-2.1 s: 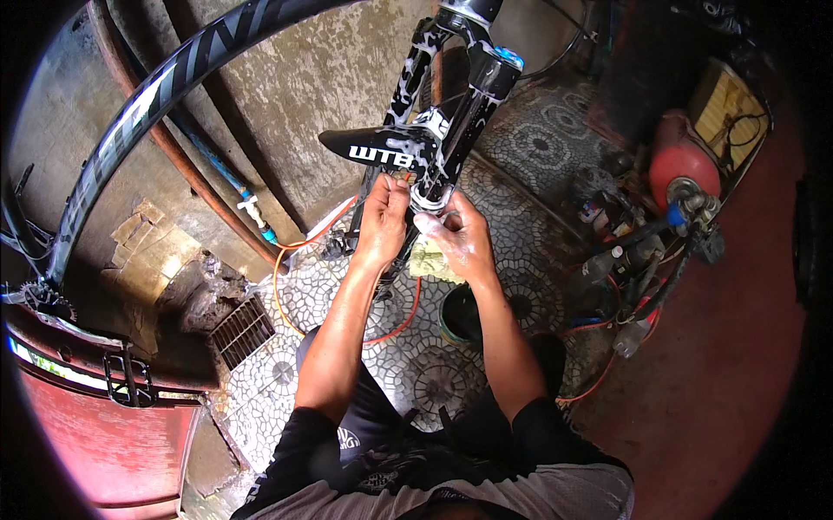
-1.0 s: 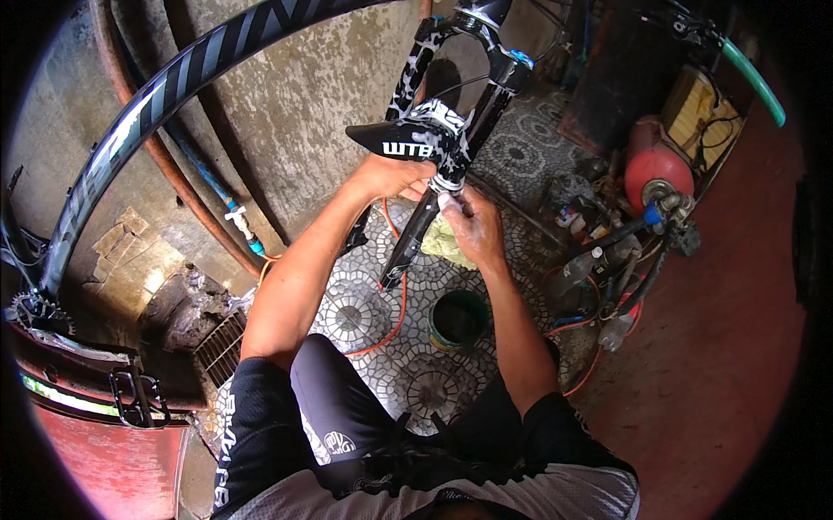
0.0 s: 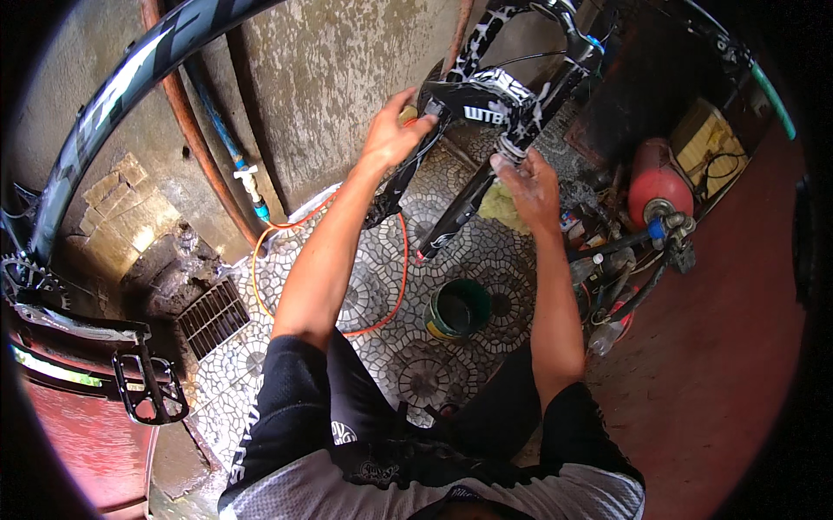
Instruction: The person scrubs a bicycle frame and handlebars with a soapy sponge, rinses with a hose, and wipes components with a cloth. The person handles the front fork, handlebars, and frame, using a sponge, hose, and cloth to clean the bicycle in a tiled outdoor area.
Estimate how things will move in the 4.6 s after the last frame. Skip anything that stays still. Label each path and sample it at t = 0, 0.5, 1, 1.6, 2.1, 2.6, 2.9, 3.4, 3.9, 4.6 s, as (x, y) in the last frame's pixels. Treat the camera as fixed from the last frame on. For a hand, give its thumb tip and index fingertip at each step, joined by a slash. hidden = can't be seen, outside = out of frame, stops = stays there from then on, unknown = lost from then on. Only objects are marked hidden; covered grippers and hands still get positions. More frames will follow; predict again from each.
black bicycle front fork: (501, 94) (492, 87) (473, 75) (477, 96) (477, 90) (476, 94) (474, 92) (471, 91) (463, 85) (458, 83)
yellow soapy sponge: (500, 205) (503, 193) (445, 199) (427, 166) (425, 164) (426, 161) (429, 156) (426, 177) (449, 189) (462, 295)
left hand: (427, 120)/(409, 90) (447, 116)/(433, 84) (424, 111)/(409, 76) (431, 132)/(420, 97) (425, 127)/(410, 92) (426, 131)/(411, 101) (427, 129)/(413, 97) (417, 154)/(404, 140) (402, 173)/(397, 163) (421, 173)/(396, 140)
right hand: (498, 162)/(505, 162) (502, 150)/(510, 148) (444, 173)/(457, 159) (429, 136)/(442, 117) (427, 129)/(425, 91) (429, 126)/(430, 97) (435, 127)/(431, 102) (424, 159)/(430, 139) (448, 207)/(452, 190) (461, 303)/(461, 285)

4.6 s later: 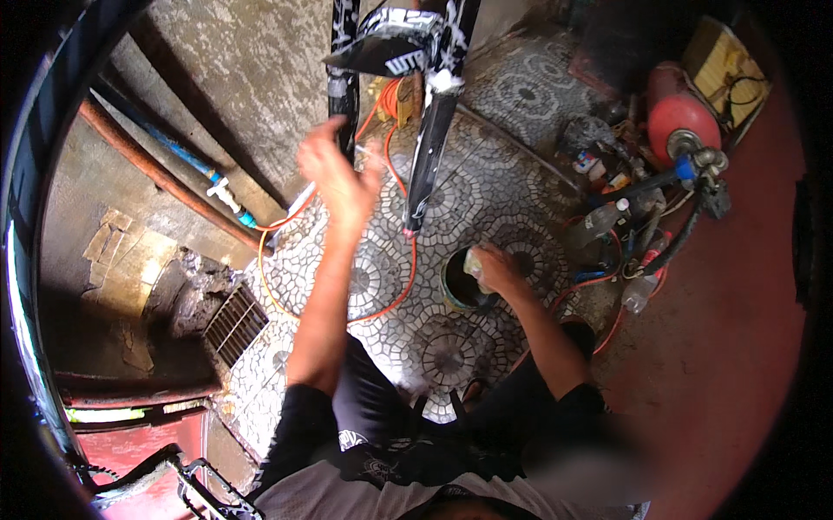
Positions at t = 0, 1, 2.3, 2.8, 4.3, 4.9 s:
black bicycle front fork: (397, 32) (407, 49) (390, 41) (378, 49) (370, 60) (371, 58)
yellow soapy sponge: (474, 263) hidden (339, 239) (338, 230) (337, 218) (339, 237)
left hand: (382, 146)/(339, 118) (438, 186)/(419, 177) (424, 177)/(405, 164) (423, 178)/(409, 169) (425, 184)/(413, 185) (420, 187)/(409, 190)
right hand: (474, 271)/(472, 252) (466, 293)/(463, 286) (356, 260)/(342, 239) (348, 246)/(347, 217) (339, 225)/(342, 206) (347, 234)/(346, 222)

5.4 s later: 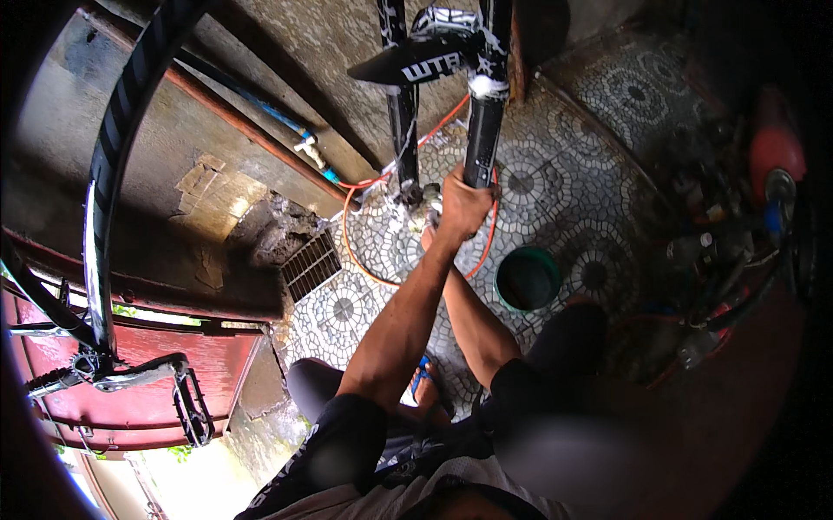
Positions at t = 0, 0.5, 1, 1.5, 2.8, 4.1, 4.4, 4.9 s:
black bicycle front fork: (445, 45) (420, 98) (373, 93) (404, 69) (424, 44) (438, 63) (426, 74) (448, 53)
yellow soapy sponge: (423, 208) (448, 210) (436, 179) (455, 185) (480, 61) (510, 85) (573, 198) (513, 186)
left hand: (496, 184)/(482, 185) (441, 227)/(438, 210) (389, 209)/(386, 211) (392, 209)/(389, 193) (421, 185)/(418, 190) (431, 192)/(427, 192) (425, 183)/(422, 185) (441, 175)/(438, 177)
right hand: (434, 214)/(433, 208) (445, 211)/(447, 195) (442, 196)/(442, 174) (454, 193)/(455, 166) (483, 71)/(476, 62) (520, 91)/(521, 76) (576, 210)/(573, 204) (513, 267)/(516, 266)

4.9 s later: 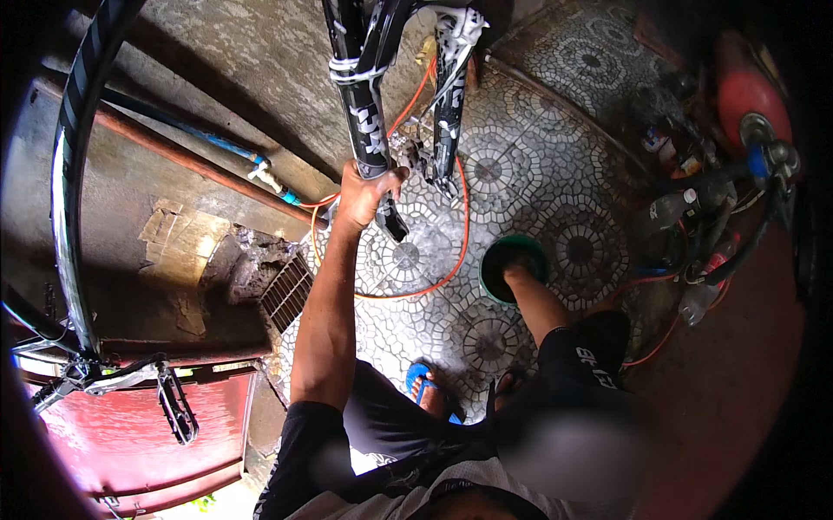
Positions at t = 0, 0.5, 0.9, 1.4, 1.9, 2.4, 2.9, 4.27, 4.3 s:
black bicycle front fork: (384, 45) (381, 45) (362, 44) (343, 51) (363, 48) (374, 50) (379, 43) stops
yellow soapy sponge: (476, 171) (401, 174) (415, 226) (393, 229) (403, 227) (415, 246) (396, 245) (327, 108) (325, 105)
left hand: (398, 174)/(395, 177) (406, 139)/(401, 151) (393, 144)/(391, 158) (377, 153)/(377, 162) (390, 162)/(380, 177) (395, 169)/(387, 178) (394, 178)/(389, 176) (385, 193)/(387, 201) (383, 192)/(385, 201)
right hand: (494, 257)/(497, 256) (420, 213)/(407, 181) (417, 228)/(411, 207) (408, 239)/(399, 221) (411, 237)/(407, 210) (421, 253)/(411, 234) (411, 256)/(393, 245) (365, 67)/(329, 101) (349, 71)/(320, 113)

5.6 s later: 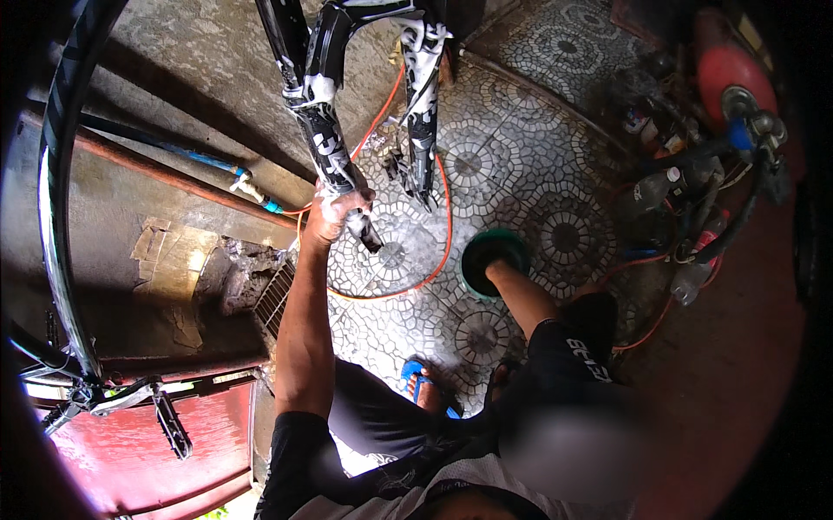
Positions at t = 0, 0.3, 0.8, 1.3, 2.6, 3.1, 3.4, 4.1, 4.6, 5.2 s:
black bicycle front fork: (336, 45) (345, 34) (368, 31) (372, 19) (348, 33) (364, 47) (369, 48) (374, 44) (366, 43) (360, 52)
yellow soapy sponge: hidden hidden (429, 194) (419, 169) (435, 174) (419, 165) (424, 175) (460, 146) (481, 36) (477, 85)
left hand: (360, 199)/(356, 193) (366, 197)/(362, 188) (372, 194)/(369, 183) (375, 179)/(372, 176) (363, 201)/(357, 192) (366, 209)/(361, 200) (366, 209)/(361, 200) (371, 208)/(366, 196) (370, 203)/(366, 194) (363, 208)/(357, 201)
right hand: (484, 259)/(484, 255) (496, 275)/(492, 271) (431, 195)/(414, 185) (425, 179)/(406, 175) (425, 168)/(418, 159) (439, 157)/(432, 154) (441, 167)/(431, 170) (454, 139)/(450, 128) (488, 41)/(477, 37) (484, 90)/(487, 55)

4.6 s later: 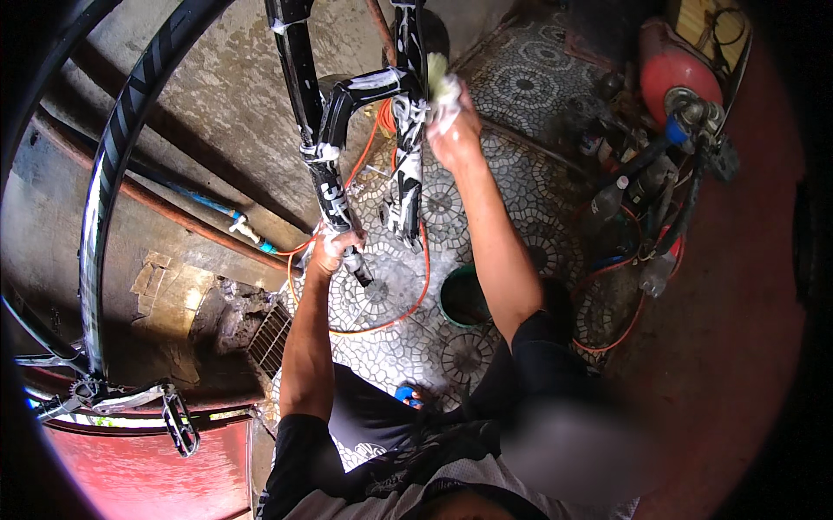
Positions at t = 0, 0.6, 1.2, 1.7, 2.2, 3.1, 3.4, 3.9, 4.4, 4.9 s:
black bicycle front fork: (349, 101) (344, 109) (356, 102) (361, 97) (363, 105) (360, 111) (369, 113) (370, 120) (370, 74) (357, 76)
yellow soapy sponge: (441, 91) (439, 133) (432, 31) (388, 28) outside outside (291, 15) (331, 35) (313, 134) (331, 124)
left hand: (357, 238)/(353, 231) (351, 242)/(346, 237) (356, 239)/(353, 234) (361, 238)/(360, 236) (360, 239)/(359, 238) (372, 239)/(369, 234) (378, 242)/(373, 233) (386, 233)/(380, 235) (387, 229)/(383, 228) (387, 209)/(379, 206)
right hand: (446, 95)/(438, 92) (444, 137)/(445, 109) (461, 67)/(456, 36) (427, 42)/(401, 15) outside outside (314, 17)/(327, 1) (347, 67)/(344, 43) (305, 148)/(308, 134) (343, 124)/(340, 106)

